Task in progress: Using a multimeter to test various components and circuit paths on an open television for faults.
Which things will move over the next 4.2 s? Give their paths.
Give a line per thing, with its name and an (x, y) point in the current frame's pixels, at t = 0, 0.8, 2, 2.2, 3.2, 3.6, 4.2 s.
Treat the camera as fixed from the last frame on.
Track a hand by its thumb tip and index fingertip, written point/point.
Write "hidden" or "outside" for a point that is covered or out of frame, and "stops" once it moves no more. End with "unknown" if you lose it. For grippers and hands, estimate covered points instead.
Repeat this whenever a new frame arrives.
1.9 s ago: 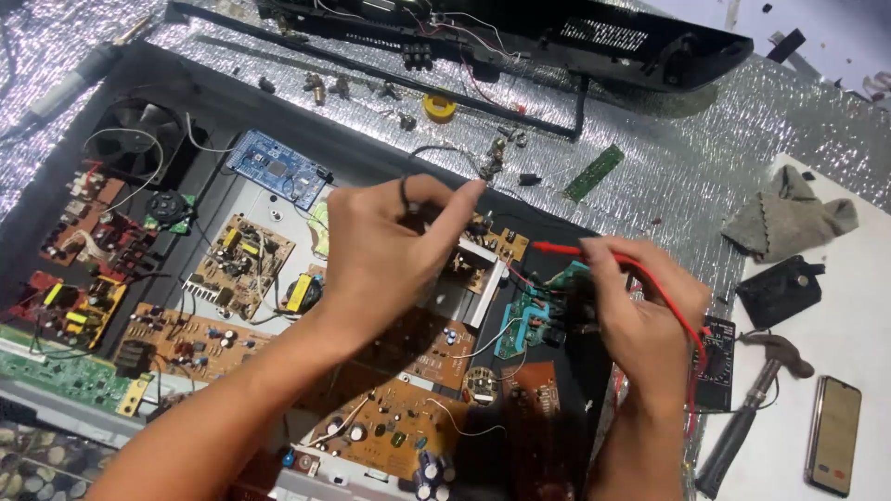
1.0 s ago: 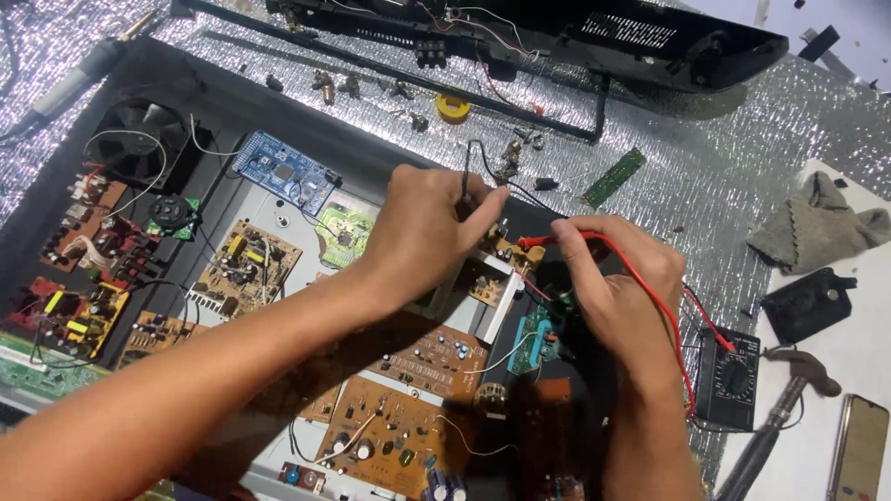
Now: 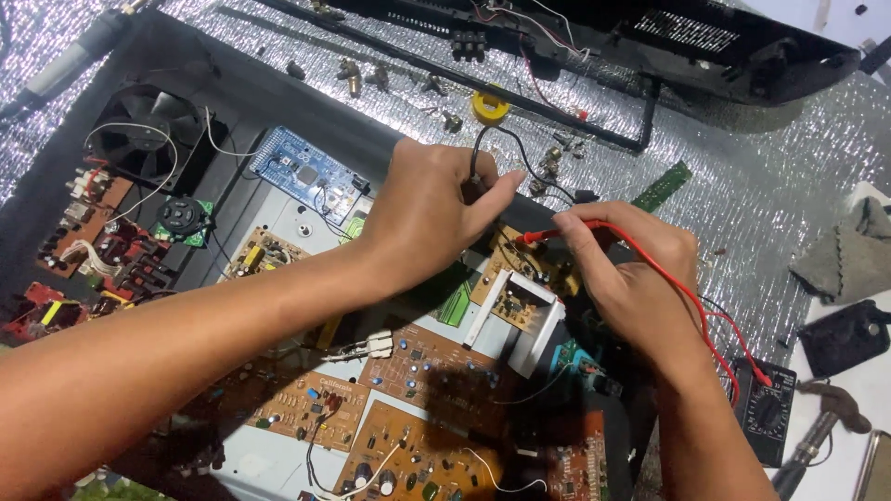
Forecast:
red multimeter probe: (554, 232) (548, 227) (553, 226) (554, 227) (571, 235) (572, 229) (557, 244)
black multimeter probe: (473, 191) (460, 204) (454, 199) (457, 202) (458, 201) (462, 208) (469, 208)
left hand: (514, 176)/(501, 198) (502, 188)/(489, 206) (499, 191)/(487, 218) (501, 194)/(488, 222) (504, 194)/(489, 223) (507, 205)/(494, 233) (510, 203)/(498, 229)
right hand: (570, 222)/(570, 216) (561, 216)/(560, 210) (568, 217)/(570, 214) (568, 215)/(570, 214) (589, 232)/(591, 230) (590, 230)/(588, 226) (577, 239)/(576, 234)

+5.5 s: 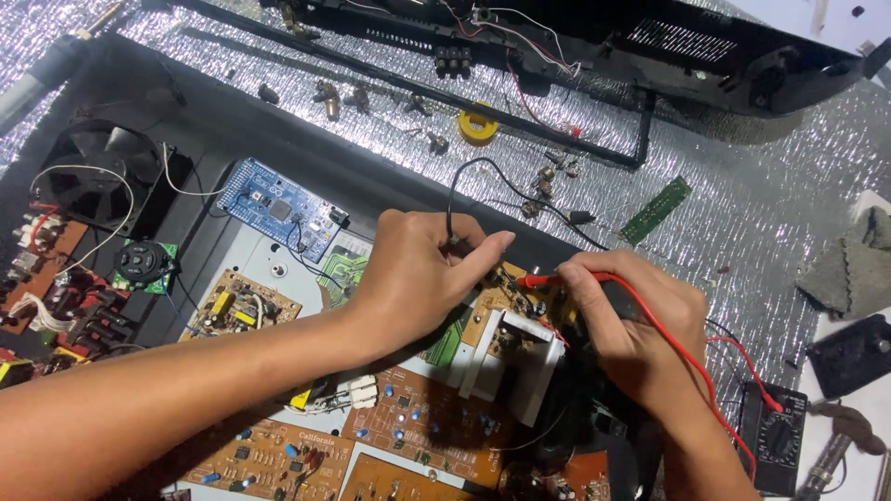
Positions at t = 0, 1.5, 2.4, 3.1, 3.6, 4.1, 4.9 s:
red multimeter probe: (554, 280) (704, 278) (576, 287) (603, 330) (602, 350) (598, 354) (653, 281)
right hand: (571, 273)/(572, 267) (674, 257)/(647, 262) (534, 294)/(532, 275) (538, 350)/(543, 318) (550, 360)/(538, 335) (553, 354)/(536, 326) (691, 268)/(626, 270)

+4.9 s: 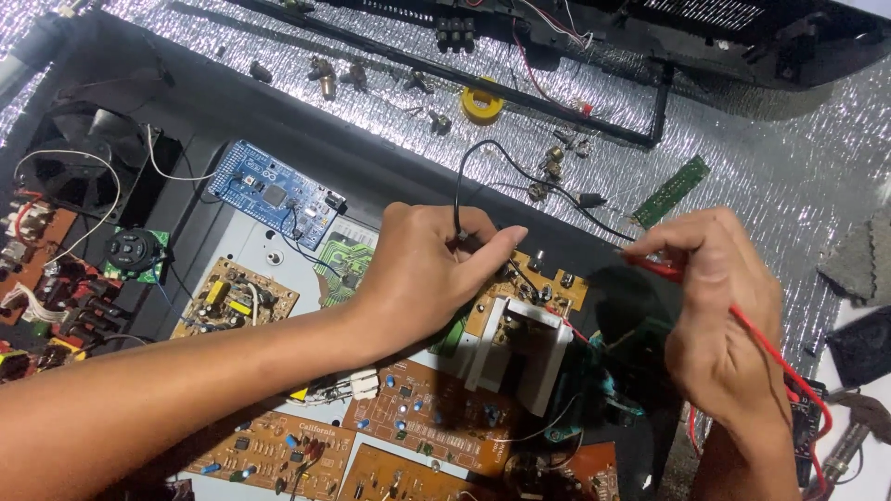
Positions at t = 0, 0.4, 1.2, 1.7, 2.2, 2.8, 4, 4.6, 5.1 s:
red multimeter probe: (663, 267) (604, 279) (564, 281) (561, 277) (559, 276) (562, 276) (564, 277) stops
black multimeter probe: (464, 242) (464, 243) (465, 245) (465, 244) (467, 245) (470, 243) (475, 244) (480, 246) (485, 255)
left hand: (514, 239)/(501, 266) (515, 239)/(501, 266) (515, 239)/(501, 266) (515, 240)/(498, 265) (514, 241)/(503, 262) (518, 240)/(504, 264) (524, 241)/(508, 263) (533, 241)/(516, 266) (541, 254)/(524, 284)
right hand: (703, 253)/(635, 257) (637, 242)/(620, 271) (575, 278)/(575, 277) (570, 272)/(572, 272) (571, 271)/(574, 271) (575, 271)/(577, 268) (579, 271)/(581, 271) stops

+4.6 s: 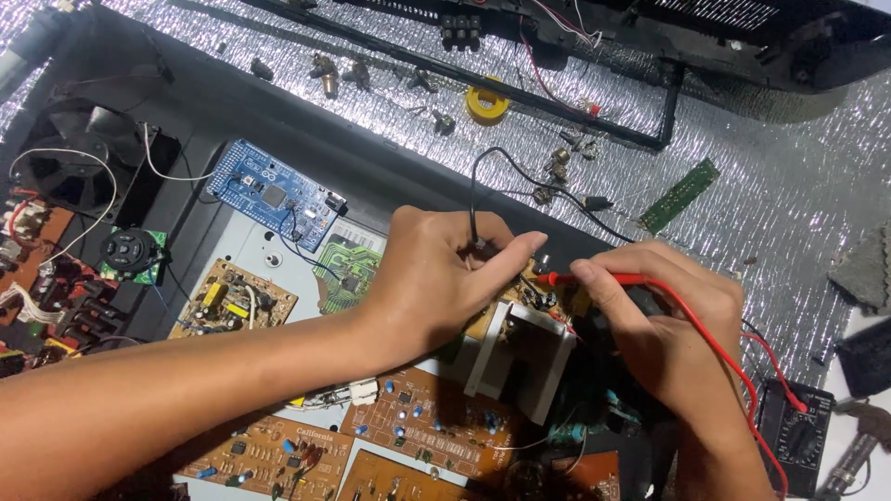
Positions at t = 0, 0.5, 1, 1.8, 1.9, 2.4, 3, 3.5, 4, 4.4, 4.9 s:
red multimeter probe: (571, 278) (573, 279) (575, 279) (581, 279) (583, 278) (656, 262) (561, 262) (541, 271) (542, 267) (545, 257) (538, 260)
black multimeter probe: (482, 249) (487, 258) (495, 231) (463, 228) (455, 230) (431, 213) (439, 195) (440, 194) (440, 197) (428, 207) (420, 215)
short black wire: (514, 276) (514, 276) (514, 276) (514, 276) (514, 276) (514, 276) (475, 246) (451, 273) (439, 261) (438, 259) (431, 269)
left hand: (535, 244)/(518, 269) (543, 257)/(526, 287) (550, 223)/(532, 255) (519, 218)/(507, 252) (509, 222)/(495, 258) (489, 201)/(474, 230) (486, 183)/(473, 220) (487, 178)/(472, 218) (481, 183)/(471, 217) (463, 193)/(453, 227) (431, 167)/(429, 215)
right hand: (583, 274)/(590, 274) (586, 274)/(591, 274) (586, 272)/(592, 272) (600, 269)/(602, 275) (604, 268)/(600, 274) (634, 238)/(603, 252) (513, 264)/(508, 243) (504, 268)/(495, 259) (500, 273)/(494, 255) (499, 259)/(494, 250) (495, 266)/(490, 259)

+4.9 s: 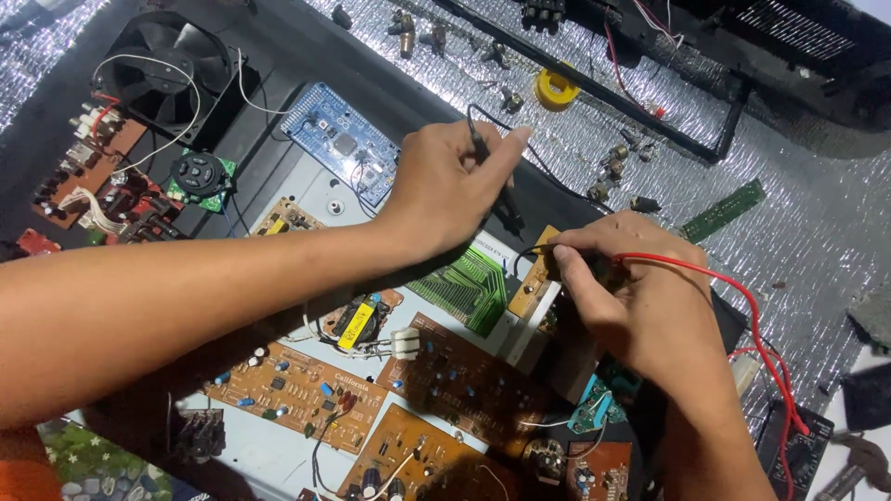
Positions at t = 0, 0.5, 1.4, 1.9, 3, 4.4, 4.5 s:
red multimeter probe: (617, 259) (617, 252) (607, 244) (602, 242) (558, 258) (549, 253) (546, 251)
short black wire: (530, 250) (526, 253) (512, 257) (509, 248) (504, 258) (488, 244) (488, 243)
right hand: (568, 257)/(560, 248) (561, 255)/(563, 250) (551, 259)/(555, 259) (549, 248)/(550, 239) (534, 252)/(537, 257) (531, 253)/(530, 265) (529, 253)/(529, 262)

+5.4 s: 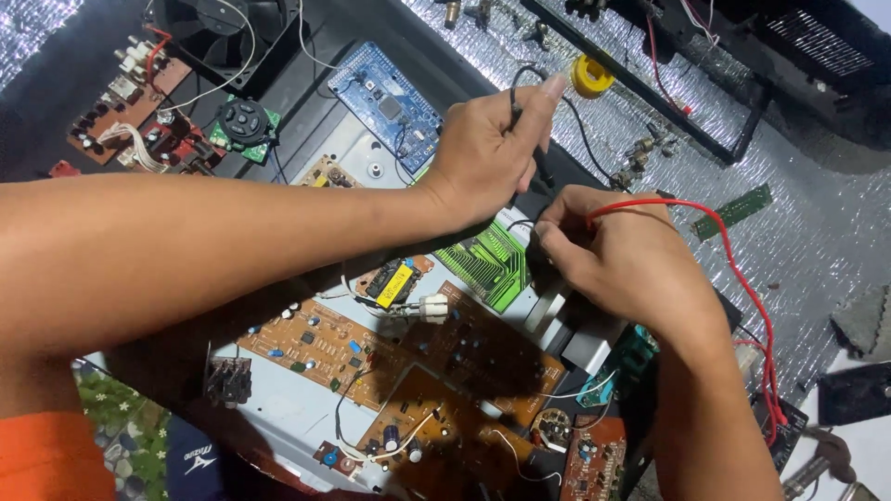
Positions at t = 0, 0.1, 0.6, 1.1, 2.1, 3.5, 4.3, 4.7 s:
red multimeter probe: (590, 223) (599, 222) (606, 226) (609, 225) (608, 234) (596, 238) (592, 240) (596, 230)
short black wire: (521, 223) (527, 231) (537, 242) (538, 248) (533, 247) (536, 234) (535, 237) (532, 241)
right hand: (554, 237)/(552, 249) (562, 242)/(561, 250) (570, 257)/(574, 255) (569, 243)/(574, 249) (563, 254)/(560, 246) (564, 259)/(559, 248) (560, 239)/(561, 239) (560, 232)/(558, 247)

